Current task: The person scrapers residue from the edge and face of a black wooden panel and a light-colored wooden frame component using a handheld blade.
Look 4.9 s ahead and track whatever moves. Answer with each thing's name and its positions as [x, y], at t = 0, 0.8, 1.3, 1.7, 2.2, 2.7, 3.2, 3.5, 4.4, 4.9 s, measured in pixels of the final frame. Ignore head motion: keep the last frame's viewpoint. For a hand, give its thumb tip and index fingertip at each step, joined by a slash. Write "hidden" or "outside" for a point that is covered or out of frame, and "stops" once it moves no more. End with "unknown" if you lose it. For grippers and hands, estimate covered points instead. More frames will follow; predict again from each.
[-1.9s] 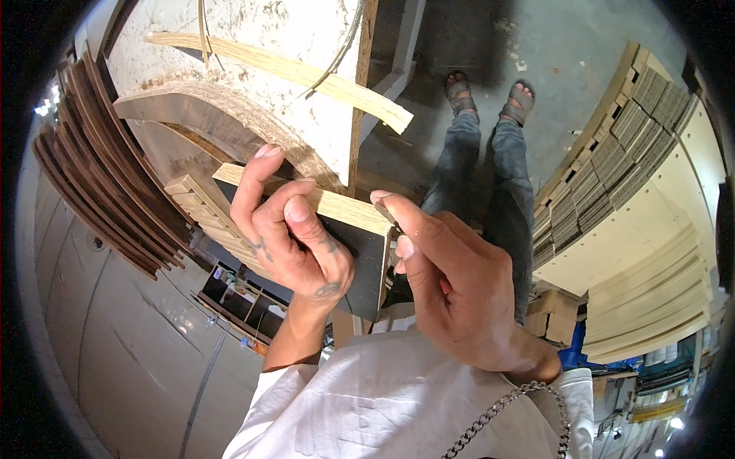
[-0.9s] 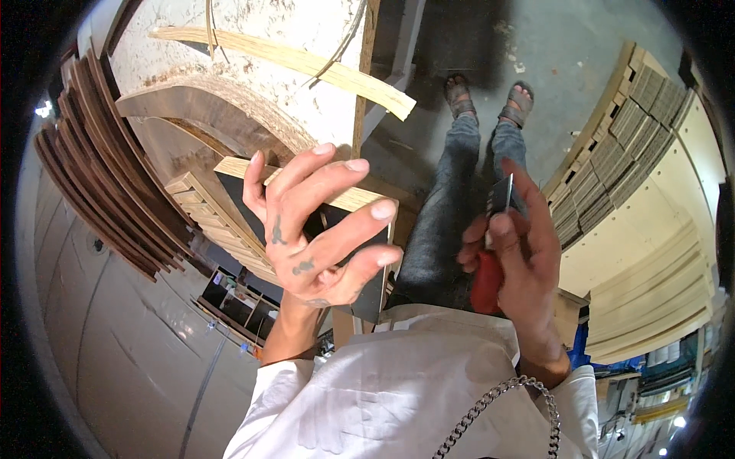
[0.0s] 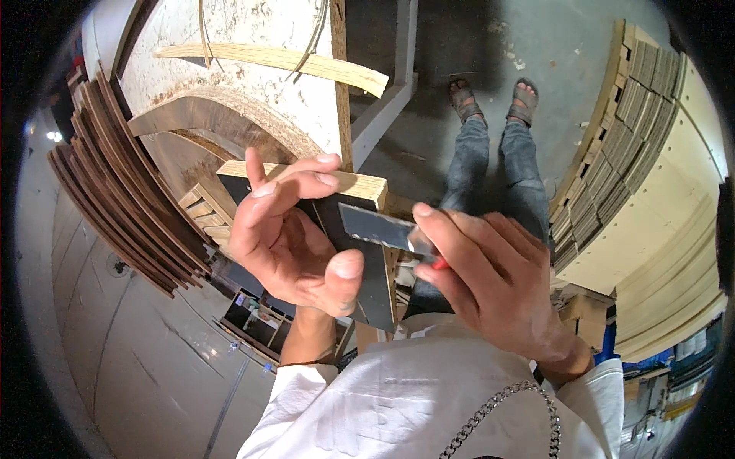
red-handled utility knife: [423, 243] [416, 227] [413, 225] [410, 226] [396, 213] [456, 160] [466, 239] [422, 257] [462, 173] [375, 181]
left hand: [365, 255]/[258, 184] [355, 224]/[236, 177] [353, 226]/[234, 173] [351, 223]/[237, 176] [340, 222]/[237, 173] [384, 205]/[371, 190] [237, 238]/[288, 213] [237, 239]/[260, 193] [354, 232]/[330, 221] [274, 183]/[253, 156]
right hand: [424, 270]/[424, 208] [428, 261]/[415, 201] [427, 258]/[411, 196] [422, 258]/[409, 200] [410, 249]/[399, 188] [440, 178]/[436, 122] [403, 226]/[396, 190] [397, 222]/[379, 202] [467, 184]/[435, 145] [407, 197]/[378, 152]

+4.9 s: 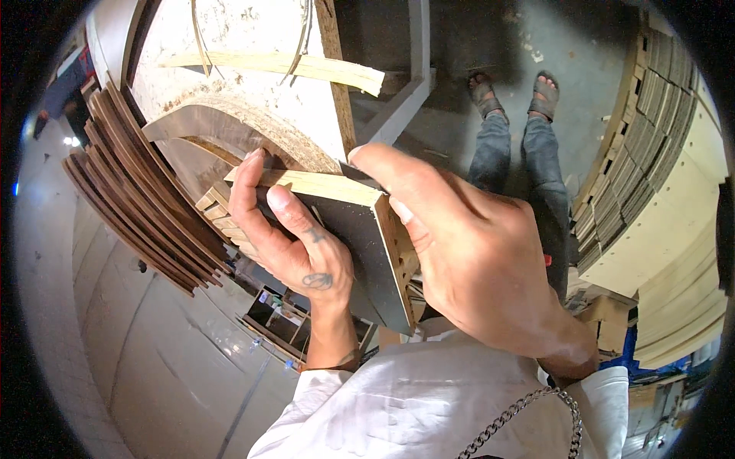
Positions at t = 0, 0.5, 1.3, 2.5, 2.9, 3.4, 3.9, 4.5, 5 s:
red-handled utility knife: [379, 186] [540, 268] [449, 241] [458, 175] [481, 184] [431, 224] [443, 133] [442, 167] [363, 204]
black wooden panel with light wood edging: [347, 243] [345, 244] [342, 246] [333, 237] [338, 240] [331, 240] [335, 238] [345, 235] [335, 234]
right hand: [414, 202]/[380, 155] [407, 242]/[362, 196] [413, 247]/[359, 219] [476, 194]/[447, 150] [465, 178]/[451, 140] [378, 218]/[365, 206] [398, 136]/[412, 138] [404, 167]/[413, 154] [376, 198]/[398, 221]

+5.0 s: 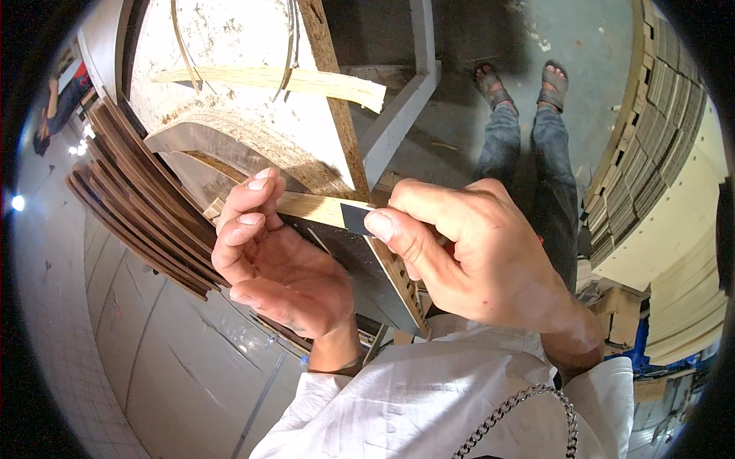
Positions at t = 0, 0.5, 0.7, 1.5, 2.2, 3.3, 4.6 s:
red-handled utility knife: [370, 221] [374, 205] [403, 184] [504, 260] [475, 334] [442, 320] [446, 324]
black wooden panel with light wood edging: [342, 255] [339, 253] [339, 251] [354, 291] [381, 298] [415, 331] [417, 334]
left hand: [227, 313]/[247, 219] [229, 313]/[249, 221] [231, 308]/[251, 217] [334, 178]/[301, 156] [440, 327]/[442, 315] [441, 324]/[440, 299] [440, 327]/[437, 304]
right hand: [383, 216]/[407, 237] [380, 212]/[398, 227] [400, 200]/[416, 222] [503, 215]/[490, 209] [480, 324]/[486, 302] [438, 324]/[447, 309] [442, 324]/[457, 312]

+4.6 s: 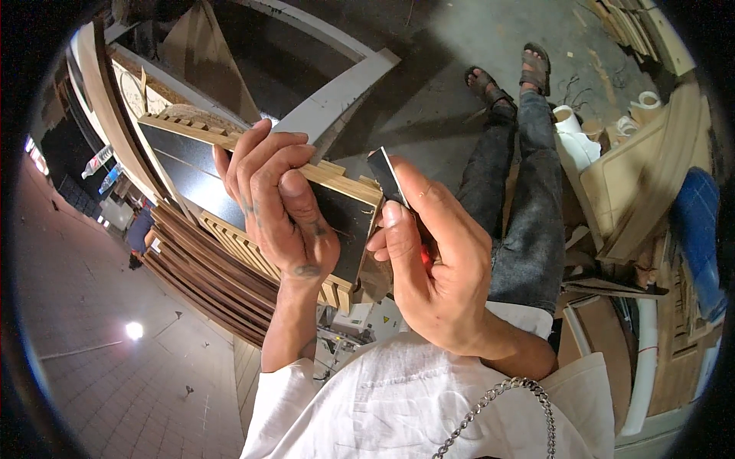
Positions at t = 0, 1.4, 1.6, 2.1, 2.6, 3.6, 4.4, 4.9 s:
red-handled utility knife: [400, 204] [408, 230] [354, 251] [408, 214] [416, 217] [511, 210] [402, 233] [395, 231]
black wooden panel with light wood edging: [264, 201] [260, 196] [258, 197] [260, 194] [260, 197] [244, 199] [248, 195] [250, 193]
left hand: [301, 172]/[304, 152] [307, 171]/[310, 151] [312, 177]/[306, 154] [303, 174]/[307, 155] [306, 169]/[309, 153] [399, 197]/[367, 173] [374, 244]/[342, 170] [368, 233]/[340, 173]
right hand: [391, 207]/[384, 157] [402, 219]/[378, 164] [383, 268]/[340, 222] [396, 222]/[383, 159] [406, 226]/[385, 159] [513, 176]/[503, 163] [377, 249]/[395, 208] [368, 249]/[399, 211]

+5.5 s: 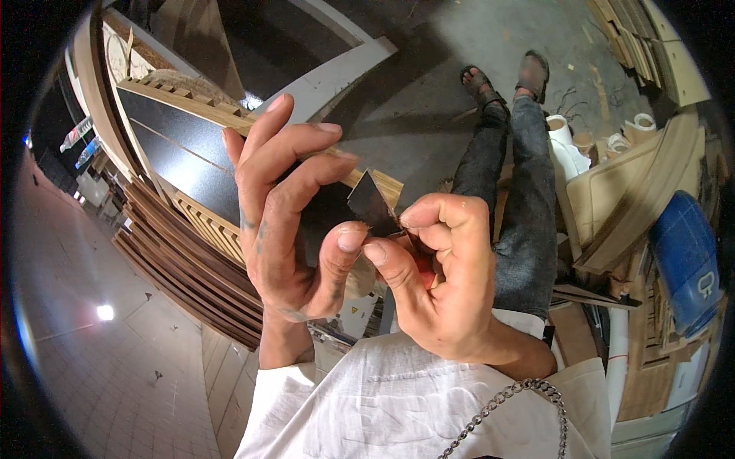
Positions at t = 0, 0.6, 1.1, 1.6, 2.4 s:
red-handled utility knife: [397, 229] [392, 228] [432, 238] [431, 209] [526, 274]
black wooden panel with light wood edging: [239, 174] [240, 173] [239, 175] [240, 176] [214, 161]
left hand: [381, 235]/[343, 162] [386, 237]/[346, 166] [335, 216]/[338, 173] [322, 212]/[339, 174] [410, 182]/[392, 174]
right hand: [367, 252]/[408, 211] [371, 251]/[405, 216] [408, 239]/[425, 184] [386, 216]/[390, 194] [533, 207]/[510, 207]

